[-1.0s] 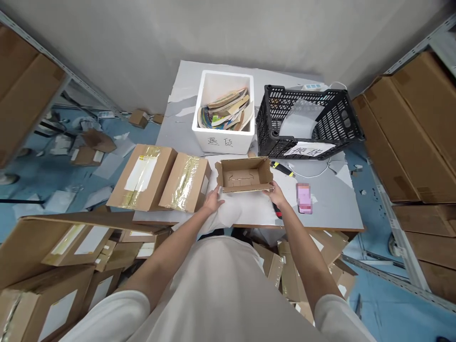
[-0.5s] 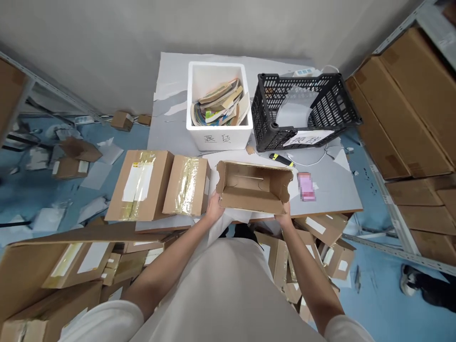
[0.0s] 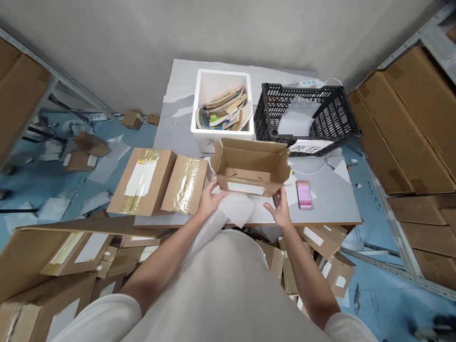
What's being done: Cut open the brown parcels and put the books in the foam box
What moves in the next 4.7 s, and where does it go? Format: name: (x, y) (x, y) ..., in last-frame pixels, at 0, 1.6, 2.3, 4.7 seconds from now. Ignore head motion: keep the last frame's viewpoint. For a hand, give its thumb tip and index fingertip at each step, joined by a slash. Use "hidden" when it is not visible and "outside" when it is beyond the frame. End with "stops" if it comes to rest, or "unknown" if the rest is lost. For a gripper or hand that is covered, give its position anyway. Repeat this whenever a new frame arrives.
open empty cardboard box: (251, 169) (239, 169) (248, 170) (224, 172)
white foam wrapping sheet: (232, 210) hidden (243, 214) (249, 171)
right hand: (264, 203)/(279, 183) (257, 176)/(263, 177) (271, 173)/(271, 169) (270, 189)/(251, 186)

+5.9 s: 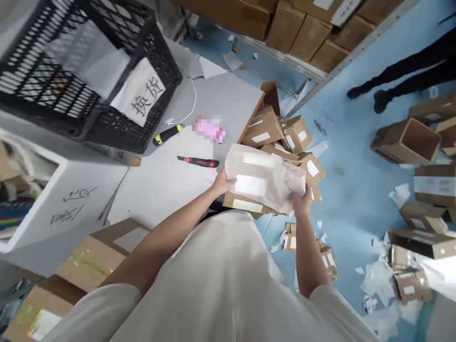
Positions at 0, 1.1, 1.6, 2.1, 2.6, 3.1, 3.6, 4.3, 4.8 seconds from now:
small taped brown parcel: (100, 255) (100, 255) (108, 273) (136, 218) (153, 210) (147, 209) (154, 206) (145, 207) (150, 209)
left hand: (237, 180)/(233, 168) (134, 270)/(141, 263) (118, 302)/(122, 291) (105, 257)/(107, 244) (152, 246)/(134, 239) (133, 246)/(141, 239) (126, 242)/(138, 234) (137, 248)/(141, 237) (117, 241)/(131, 234)
right hand: (292, 193)/(303, 182) (173, 189)/(166, 185) (86, 249)/(87, 242) (159, 202)/(167, 192) (178, 186)/(174, 181) (165, 191)/(170, 187) (163, 180)/(171, 181) (172, 192)/(174, 188) (150, 184)/(166, 184)

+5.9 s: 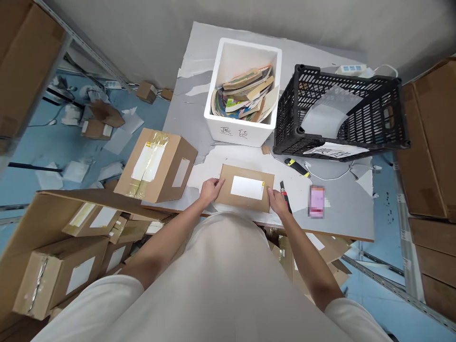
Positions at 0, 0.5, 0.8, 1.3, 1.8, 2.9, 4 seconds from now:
small taped brown parcel: (245, 188) (245, 189) (246, 183) (246, 190) (247, 192) (249, 188) (257, 191)
red and black utility knife: (285, 197) (285, 197) (285, 197) (285, 197) (292, 184) (239, 189) (298, 210)
right hand: (268, 188)/(266, 198) (262, 214)/(263, 198) (266, 204)/(265, 202) (277, 193)/(272, 197) (287, 193)/(291, 180) (251, 196)/(238, 189) (295, 216)/(295, 204)

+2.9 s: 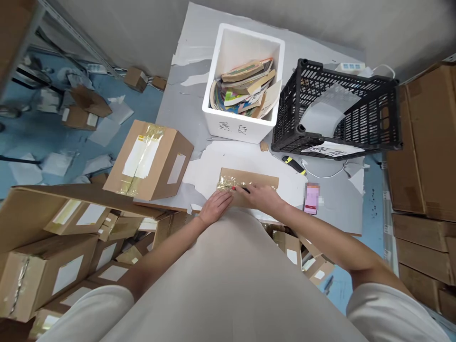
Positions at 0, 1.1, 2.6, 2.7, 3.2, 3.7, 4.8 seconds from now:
small taped brown parcel: (248, 185) (256, 189) (242, 176) (241, 175) (239, 176) stops
red and black utility knife: (242, 189) (305, 210) hidden (269, 186) (271, 207) (277, 177) (282, 196)
left hand: (229, 205)/(236, 198) (243, 209)/(247, 174) (229, 198)/(226, 181) (228, 197)/(225, 180) (234, 157)/(233, 143) (218, 187)/(205, 183) (235, 199)/(227, 167)
right hand: (250, 194)/(238, 187) (293, 214)/(292, 202) unknown

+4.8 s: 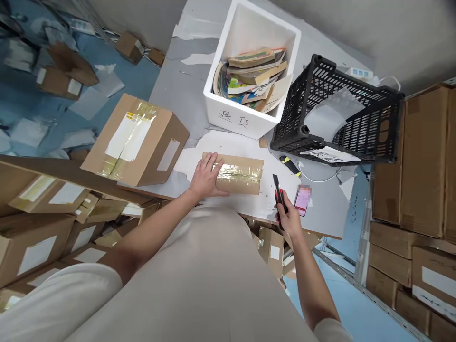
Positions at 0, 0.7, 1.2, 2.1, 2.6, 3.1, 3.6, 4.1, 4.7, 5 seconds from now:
small taped brown parcel: (234, 174) (233, 174) (232, 174) (231, 174) (235, 186) (236, 177) (239, 175) (244, 165) (242, 161) (245, 163)
red and black utility knife: (279, 199) (268, 190) (265, 198) (277, 191) (274, 185) (268, 187) (275, 190) (279, 171) (235, 160) (275, 176)
left hand: (228, 194)/(224, 161) (228, 195)/(224, 162) (228, 195)/(224, 162) (215, 196)/(198, 163) (211, 174)/(210, 174) (208, 174)/(210, 172) (210, 184)/(209, 180) (221, 173)/(222, 163) (223, 175)/(226, 168) (225, 176)/(228, 169)
right hand: (279, 205)/(283, 193) (270, 199)/(271, 184) (270, 210)/(269, 193) (274, 198)/(276, 189) (269, 190)/(270, 185) (264, 191)/(265, 186) (270, 196)/(269, 191) (276, 176)/(277, 168) (249, 168)/(235, 157) (291, 187)/(273, 174)

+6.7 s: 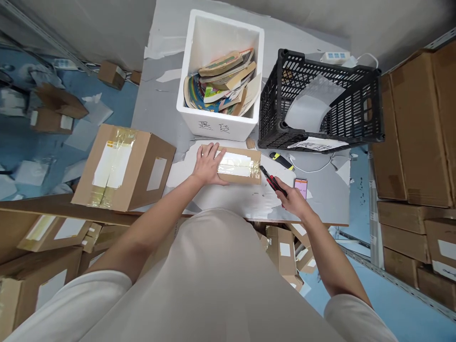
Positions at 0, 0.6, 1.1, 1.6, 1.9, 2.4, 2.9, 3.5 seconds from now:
small taped brown parcel: (234, 165) (233, 167) (230, 168) (228, 180) (227, 179) (223, 178) stops
red and black utility knife: (273, 182) (274, 196) (253, 183) (253, 178) (247, 214) (261, 185) (266, 190) (263, 195)
left hand: (228, 183)/(225, 149) (227, 182)/(225, 149) (229, 183)/(213, 157) (216, 193)/(211, 174) (221, 157)/(220, 142) (195, 174)/(192, 176) (212, 194)/(210, 167) (221, 197)/(217, 167)
right hand: (277, 192)/(275, 177) (280, 206)/(276, 191) (250, 184)/(251, 178) (250, 183)/(248, 180) (249, 211)/(246, 207) (261, 185)/(260, 183) (265, 194)/(266, 184) (267, 206)/(264, 190)

